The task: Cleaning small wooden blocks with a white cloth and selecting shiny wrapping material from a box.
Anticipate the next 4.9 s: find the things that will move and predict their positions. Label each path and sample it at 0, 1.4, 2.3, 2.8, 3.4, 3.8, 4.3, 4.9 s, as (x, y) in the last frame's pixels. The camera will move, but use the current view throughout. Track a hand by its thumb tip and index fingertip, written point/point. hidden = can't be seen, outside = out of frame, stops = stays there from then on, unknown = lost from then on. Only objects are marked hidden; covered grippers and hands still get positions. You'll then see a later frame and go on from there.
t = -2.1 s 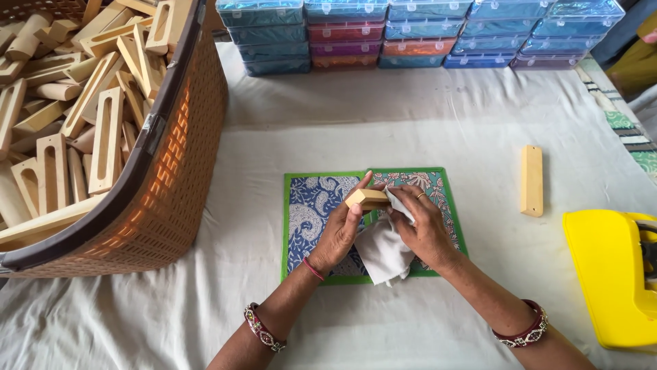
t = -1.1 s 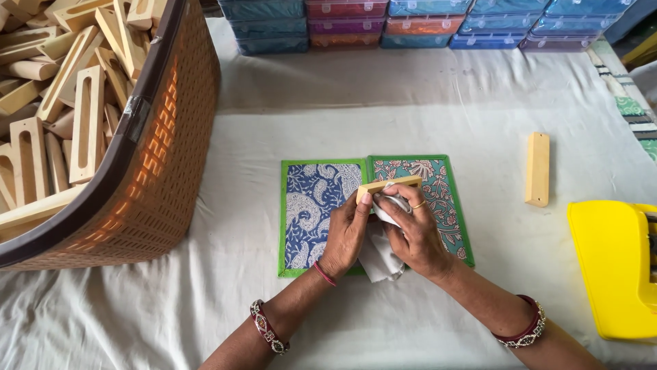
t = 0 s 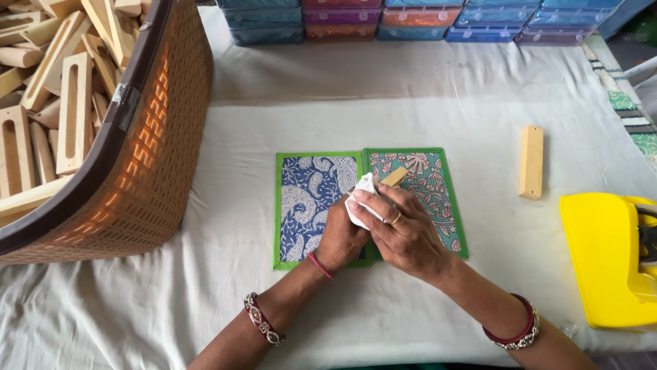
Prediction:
slotted wooden block: (382, 185) (375, 177) (378, 198) (355, 170) (358, 181) (369, 187) (372, 173) (357, 165)
white cloth: (364, 202) (388, 215) (398, 203) (356, 204) (362, 187) (379, 194) (361, 185) (362, 199)
left hand: (371, 216)/(370, 199) (365, 193)/(366, 178) (374, 199)/(369, 187) (333, 173)/(358, 192) (327, 173)/(362, 186) (347, 183)/(362, 206) (332, 175)/(359, 190) (330, 172)/(352, 186)
right hand: (367, 224)/(351, 207) (403, 188)/(397, 171) (396, 178)/(397, 156) (355, 242)/(339, 230) (372, 217)/(354, 204) (385, 203)/(370, 186) (364, 227)/(350, 214) (359, 233)/(341, 223)

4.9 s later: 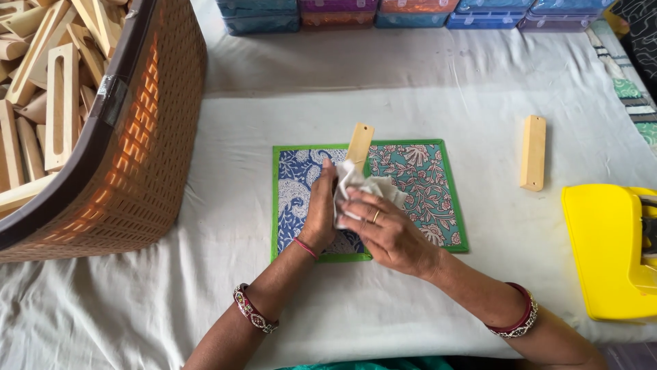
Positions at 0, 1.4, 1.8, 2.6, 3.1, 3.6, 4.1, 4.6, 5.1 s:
slotted wooden block: (356, 156) (374, 197) (363, 183) (366, 186) (356, 166) (358, 173) (375, 190) (374, 173) (362, 178)
wooden block with two holes: (533, 152) (533, 152) (533, 152) (533, 152) (533, 152) (533, 152) (541, 151) (521, 103) (371, 167)
white cloth: (361, 191) (386, 163) (381, 187) (385, 195) (358, 197) (453, 178) (457, 134) stops
left hand: (329, 163)/(351, 178) (361, 181)/(369, 201) (357, 177)/(370, 178) (356, 177)/(366, 192) (329, 163)/(361, 174) (357, 181)/(359, 180) (372, 204)/(368, 176) (345, 187)/(329, 141) (330, 184)/(330, 140)
right hand: (358, 225)/(340, 215) (391, 184)/(379, 166) (387, 194)/(372, 173) (392, 192)/(379, 179) (356, 235)/(338, 226) (479, 149)/(465, 134) (543, 125)/(562, 110) (517, 128)/(534, 100) (386, 180)/(379, 155)

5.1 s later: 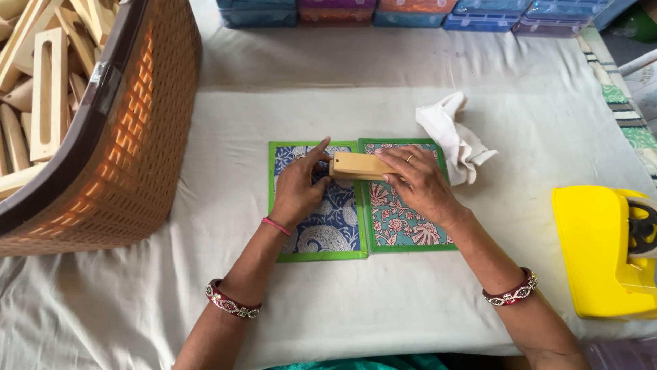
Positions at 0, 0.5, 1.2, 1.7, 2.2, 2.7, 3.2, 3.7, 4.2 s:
wooden block with two holes: (370, 164) (366, 166) (371, 165) (363, 164) (353, 165) (353, 165) (353, 165) (353, 174) (347, 170)
left hand: (327, 182)/(328, 137) (330, 182)/(329, 137) (324, 179)/(327, 137) (316, 178)/(320, 139) (307, 179)/(308, 138) (310, 180)/(310, 140) (309, 179)/(310, 141) (310, 186)/(314, 148) (302, 190)/(313, 148)
right hand: (383, 179)/(377, 152) (378, 180)/(368, 159) (402, 184)/(398, 152) (399, 182)/(396, 145) (399, 185)/(396, 142) (396, 185)/(394, 154) (394, 187)/(392, 155) (396, 192)/(392, 156) (417, 195)/(409, 157)

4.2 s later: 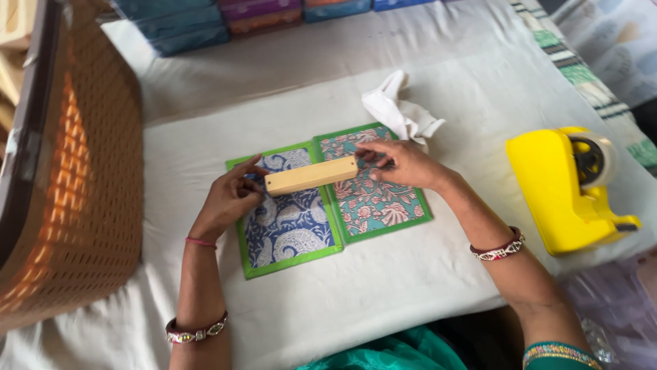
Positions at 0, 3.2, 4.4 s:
left hand: (258, 200)/(261, 156) outside outside
right hand: (371, 179)/(355, 145) (319, 214)/(299, 208) outside

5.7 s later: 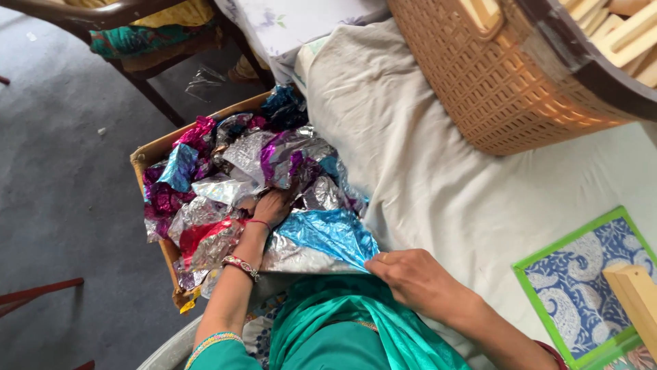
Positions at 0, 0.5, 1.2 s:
blue and silver foil sheet: (323, 238) (435, 190) (397, 210)
left hand: (289, 199)/(297, 179) (293, 188)/(292, 186) (404, 236)/(405, 205)
right hand: (389, 275)/(373, 269) (539, 241)/(530, 239) (507, 241)/(537, 194)

